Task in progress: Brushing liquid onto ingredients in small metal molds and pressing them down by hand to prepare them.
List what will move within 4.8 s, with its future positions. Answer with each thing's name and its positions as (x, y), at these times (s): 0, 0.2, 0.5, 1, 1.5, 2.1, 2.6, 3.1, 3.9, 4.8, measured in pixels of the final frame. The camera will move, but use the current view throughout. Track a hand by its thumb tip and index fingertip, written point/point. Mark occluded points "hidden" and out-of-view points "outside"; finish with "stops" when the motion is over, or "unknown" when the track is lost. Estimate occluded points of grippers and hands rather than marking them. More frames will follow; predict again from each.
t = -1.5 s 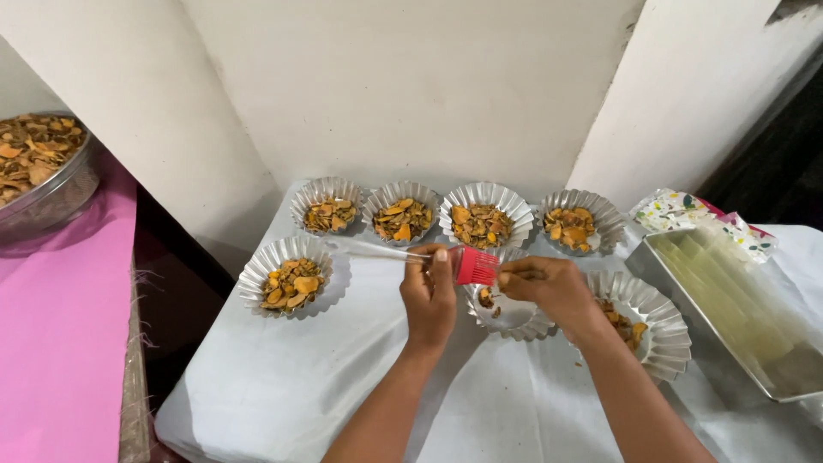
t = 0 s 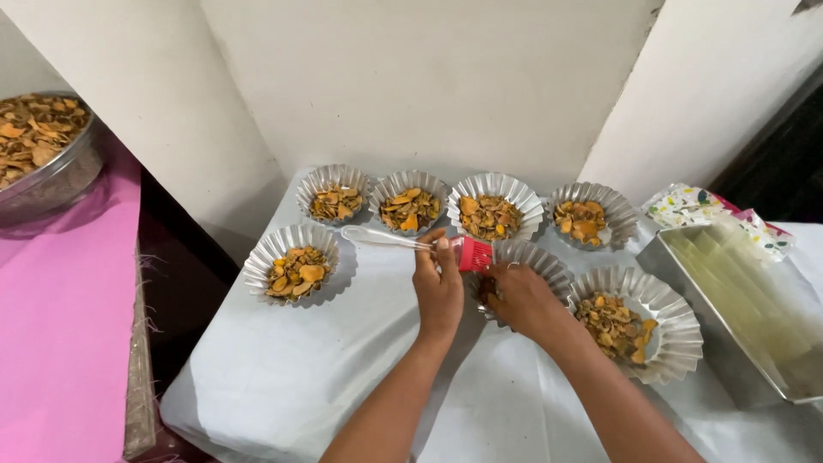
red silicone brush with clear handle: (424, 246) (420, 246) (413, 245) (434, 246) (461, 250) (416, 244) (410, 246) (426, 244) (424, 240) (405, 236)
pinch of dried orange slices: (487, 289) (488, 289) (495, 285) (563, 266) (609, 299) hidden hidden hidden hidden hidden
left hand: (443, 242)/(446, 234) (437, 241)/(441, 234) (428, 239)/(433, 234) (462, 243)/(467, 243) (485, 259)/(484, 258) (437, 240)/(441, 239) (425, 237)/(432, 238) (445, 237)/(452, 240) (444, 239)/(452, 238) (429, 232)/(435, 231)
right hand: (489, 294)/(490, 286) (491, 291)/(491, 289) (493, 290)/(494, 286) (560, 270)/(563, 262) (607, 284)/(604, 285) (484, 293)/(482, 284) (482, 282)/(487, 284) (534, 259)/(532, 251) (579, 336)/(579, 323) unknown

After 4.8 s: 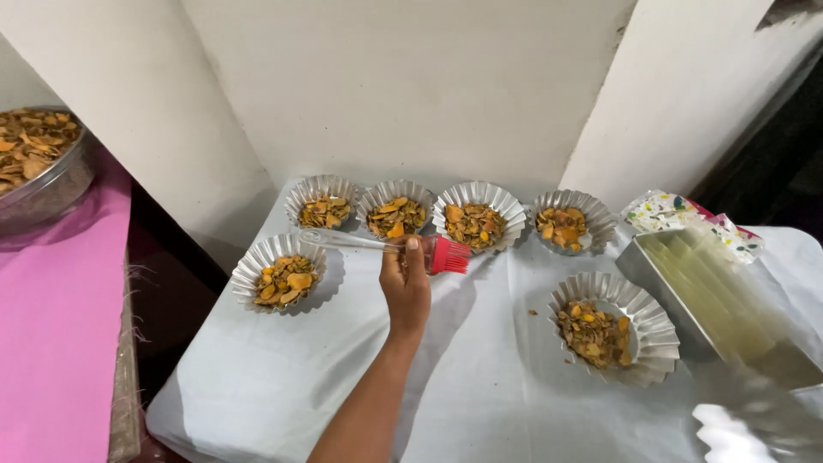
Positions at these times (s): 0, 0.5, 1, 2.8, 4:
red silicone brush with clear handle: (388, 246) (377, 247) (281, 218) (298, 254) (298, 254)
large fluted metal mold with dried slices: (613, 328) (613, 328) (613, 328) (518, 296) (517, 290)
left hand: (413, 241)/(419, 240) (401, 241)/(409, 235) (289, 241)/(275, 222) (497, 341)/(474, 300) (561, 315)/(541, 276)

